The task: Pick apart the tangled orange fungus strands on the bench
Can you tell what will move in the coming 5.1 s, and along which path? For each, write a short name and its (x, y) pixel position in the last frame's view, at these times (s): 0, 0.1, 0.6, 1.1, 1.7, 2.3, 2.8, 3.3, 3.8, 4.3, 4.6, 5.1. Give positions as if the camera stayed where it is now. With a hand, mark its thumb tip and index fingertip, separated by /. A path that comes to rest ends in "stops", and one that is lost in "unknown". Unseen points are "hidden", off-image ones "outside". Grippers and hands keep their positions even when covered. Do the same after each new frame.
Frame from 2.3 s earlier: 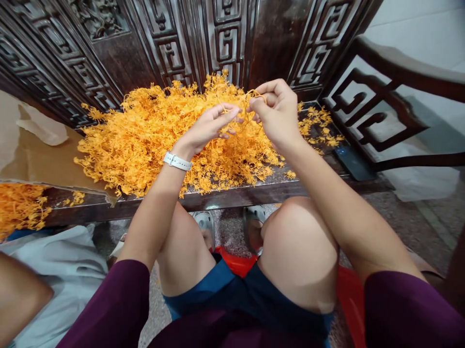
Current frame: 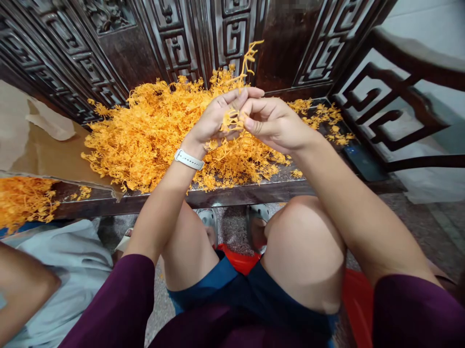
branched orange fungus strand: (238, 97) (239, 96) (202, 111) (228, 106) (223, 82) (241, 102) (240, 84) (222, 73) (199, 94) (223, 106) (226, 102) (243, 103)
left hand: (245, 81)/(256, 96) (248, 84)/(258, 99) (201, 71)/(213, 90) (233, 88)/(231, 98) (245, 91)/(240, 97) (251, 90)/(247, 100) (252, 88)/(248, 98) (232, 80)/(234, 90) (207, 78)/(215, 91) (226, 90)/(221, 86) (236, 90)/(228, 87) (250, 115)/(242, 96)
right hand: (243, 122)/(246, 128) (250, 121)/(250, 124) (305, 70)/(279, 94) (242, 94)/(245, 107) (240, 101)/(251, 107) (241, 109)/(256, 103) (241, 115)/(269, 105) (252, 129)/(266, 116) (280, 88)/(273, 102) (237, 110)/(247, 113) (229, 123)/(243, 119) (249, 94)/(260, 104)

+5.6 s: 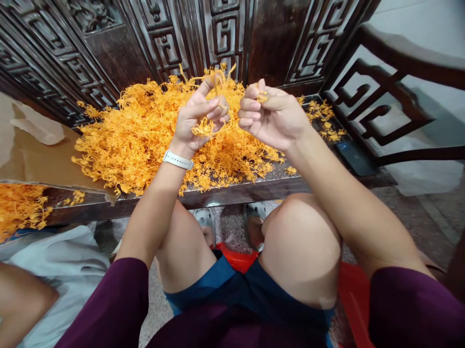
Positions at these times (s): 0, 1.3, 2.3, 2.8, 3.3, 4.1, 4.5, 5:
branched orange fungus strand: (214, 99) (221, 94) (220, 104) (227, 97) (224, 105) (220, 113) (199, 112) (200, 97)
left hand: (223, 97)/(222, 81) (228, 87)/(220, 81) (225, 85)/(217, 83) (226, 80)/(227, 80) (226, 83)/(224, 78) (218, 86)/(223, 82) (202, 82)/(201, 86) (200, 77)/(199, 86)
right hand: (242, 84)/(254, 99) (219, 128)/(235, 111) (220, 122)/(233, 116) (225, 97)/(246, 102) (219, 101)/(238, 98) (225, 120)/(237, 105) (245, 123)/(247, 113) (268, 92)/(261, 95)

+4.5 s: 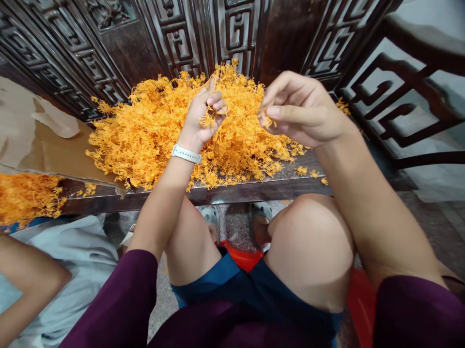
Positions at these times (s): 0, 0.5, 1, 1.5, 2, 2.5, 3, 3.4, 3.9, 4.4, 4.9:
branched orange fungus strand: (211, 108) (212, 93) (239, 101) (248, 88) (252, 93) (253, 94) (249, 88) (250, 90) (221, 95) (230, 97) (237, 103)
left hand: (215, 78)/(214, 82) (213, 72)/(212, 82) (234, 88)/(242, 67) (257, 93)/(239, 75) (248, 99)/(245, 84) (255, 87)/(245, 100) (245, 74)/(245, 94) (246, 85)/(242, 101) (214, 75)/(223, 70) (225, 82)/(235, 70) (237, 82)/(242, 73)
right hand: (261, 119)/(263, 108) (283, 88)/(275, 91) (238, 104)/(245, 112) (248, 96)/(263, 97) (258, 98)/(270, 95) (253, 87)/(263, 98) (251, 85)/(263, 95) (248, 93)/(265, 99) (278, 75)/(273, 85) (241, 99)/(249, 109) (237, 106)/(251, 114)

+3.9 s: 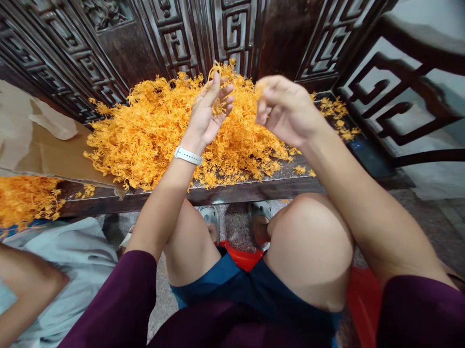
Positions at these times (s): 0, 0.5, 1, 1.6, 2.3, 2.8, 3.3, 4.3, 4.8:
branched orange fungus strand: (218, 95) (227, 98) (234, 103) (238, 99) (217, 87) (223, 88) (229, 105) (221, 101) (231, 140)
left hand: (211, 76)/(220, 70) (222, 82)/(232, 71) (234, 82)/(239, 73) (231, 102)/(237, 79) (212, 80)/(218, 71) (223, 76)/(231, 72) (220, 87)/(228, 75) (212, 73)/(221, 97) (250, 111)/(225, 143)
right hand: (274, 75)/(270, 85) (238, 98)/(246, 109) (234, 106)/(248, 114) (244, 121)/(248, 130) (302, 72)/(288, 70) (233, 101)/(238, 119) (229, 113)/(239, 117) (256, 88)/(262, 89) (248, 100)/(242, 100)

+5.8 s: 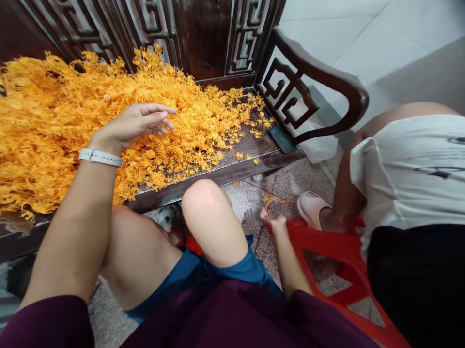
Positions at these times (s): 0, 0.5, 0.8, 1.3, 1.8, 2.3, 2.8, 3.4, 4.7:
long orange fungus sprig: hidden hidden hidden hidden (180, 97) (148, 49) (174, 20) (201, 58) hidden
left hand: (168, 112)/(174, 113) (171, 117)/(173, 121) (148, 103)/(151, 104) (161, 111)/(156, 108) (162, 74)/(154, 72) (179, 107)/(150, 83) (169, 109)/(143, 86) (151, 105)/(148, 91) (87, 80)/(95, 91)
right hand: (275, 198)/(270, 199) (239, 192)/(236, 194) (240, 180)/(240, 179) (180, 125)/(182, 120) (174, 96)/(189, 109) (140, 23)/(163, 54) (176, 7)/(188, 22) (203, 49)/(210, 60) (157, 139)/(152, 122)

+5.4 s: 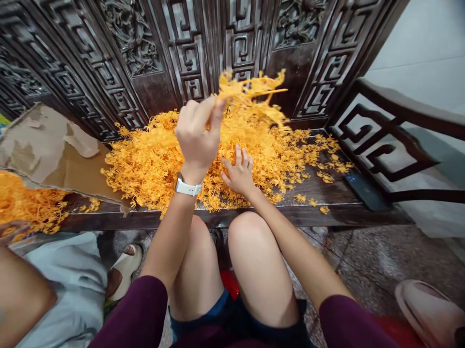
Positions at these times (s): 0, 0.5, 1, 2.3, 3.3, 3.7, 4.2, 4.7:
tangled clump of orange fungus: (248, 99) (280, 88) (228, 79) (249, 141) (233, 154) (236, 153) (237, 162) (236, 162)
left hand: (225, 105)/(222, 104) (243, 101)/(241, 116) (187, 82)/(186, 114) (250, 142)/(250, 151) (235, 133)/(234, 146) (236, 135)/(234, 148) (236, 150)/(236, 143) (238, 146)/(233, 152)
right hand: (222, 171)/(222, 158) (223, 172)/(223, 159) (224, 172)/(222, 158) (267, 142)/(276, 139) (240, 148)/(243, 159) (243, 148)/(247, 156) (239, 155)/(244, 161) (236, 159)/(246, 164)

